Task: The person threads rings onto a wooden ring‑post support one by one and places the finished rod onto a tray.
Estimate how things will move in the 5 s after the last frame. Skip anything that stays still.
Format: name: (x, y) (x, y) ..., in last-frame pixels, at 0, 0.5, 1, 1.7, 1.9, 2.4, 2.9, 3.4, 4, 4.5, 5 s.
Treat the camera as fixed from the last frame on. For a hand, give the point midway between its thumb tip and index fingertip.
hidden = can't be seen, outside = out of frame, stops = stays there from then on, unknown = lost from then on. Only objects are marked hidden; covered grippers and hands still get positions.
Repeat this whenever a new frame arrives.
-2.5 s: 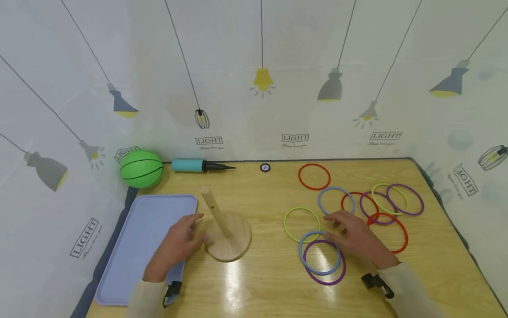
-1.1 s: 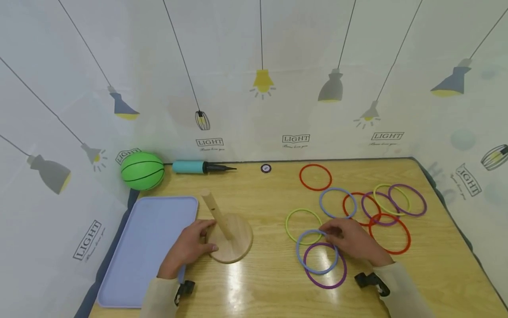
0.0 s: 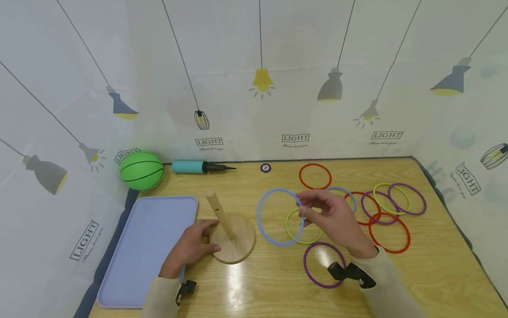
blue plastic ring: (280, 217) (249, 202) (224, 192) (235, 217) (238, 222) (243, 230) stops
right hand: (297, 202) (271, 190) (248, 183) (253, 204) (255, 209) (257, 218) (259, 221) (269, 216) (294, 209) (311, 210) (311, 213)

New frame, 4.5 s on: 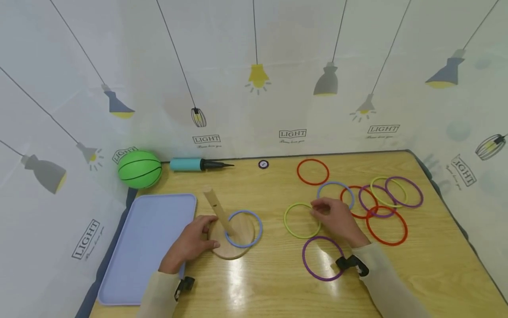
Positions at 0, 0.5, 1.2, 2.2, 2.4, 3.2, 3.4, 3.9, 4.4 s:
yellow-green plastic ring: (302, 221) (301, 222) (297, 223) (288, 204) (286, 199) (263, 185) (250, 183) (221, 190) (231, 207)
right hand: (309, 206) (309, 208) (307, 208) (302, 194) (302, 190) (286, 177) (276, 175) (247, 181) (250, 195)

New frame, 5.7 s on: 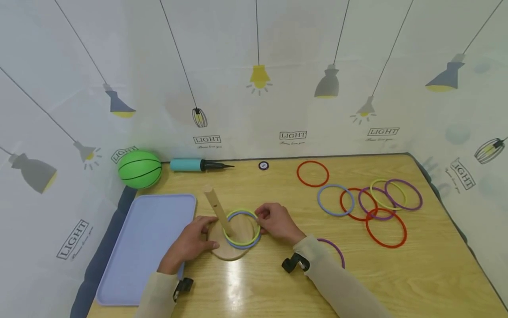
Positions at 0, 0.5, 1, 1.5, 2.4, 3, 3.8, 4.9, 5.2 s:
purple plastic ring: (324, 261) (324, 261) (324, 261) (324, 261) (324, 261) (323, 262) (303, 247) (270, 209) (254, 195)
right hand: (256, 215) (262, 212) (272, 209) (289, 215) (319, 229) (317, 236) (309, 227) (289, 195) (275, 185)

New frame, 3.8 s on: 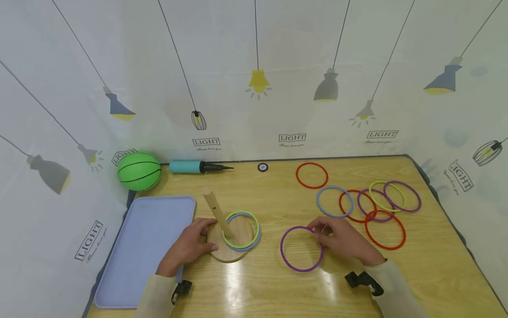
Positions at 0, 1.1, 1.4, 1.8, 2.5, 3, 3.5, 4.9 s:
purple plastic ring: (302, 249) (269, 212) (253, 198) (228, 192) (220, 205) (232, 218) (241, 224) (244, 231)
right hand: (308, 229) (288, 198) (274, 188) (252, 183) (239, 193) (248, 206) (254, 212) (275, 210)

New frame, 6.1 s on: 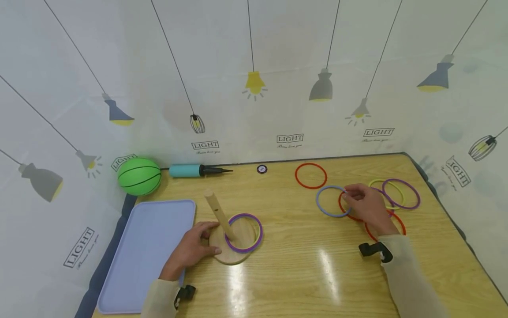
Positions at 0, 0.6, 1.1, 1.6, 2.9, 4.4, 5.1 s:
blue plastic ring: (335, 201) (333, 202) (332, 205) (323, 201) (278, 182) (229, 216) (242, 230)
right hand: (339, 190) (340, 193) (339, 193) (333, 190) (296, 174) (246, 203) (256, 217)

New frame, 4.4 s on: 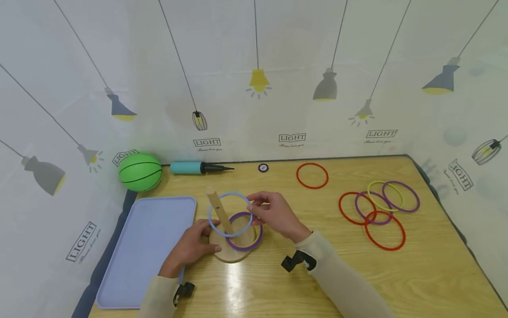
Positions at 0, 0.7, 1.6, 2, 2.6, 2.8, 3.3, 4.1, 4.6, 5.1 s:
blue plastic ring: (230, 215) (243, 229) stops
red plastic ring: (312, 176) (312, 176) (312, 176) (312, 176) (312, 176) (312, 176) (314, 175) (307, 188) (297, 185) (280, 179)
right hand: (247, 202) (257, 216) (275, 202) (297, 183) (321, 172) (324, 171) (322, 180) (317, 185) (307, 182) (293, 177)

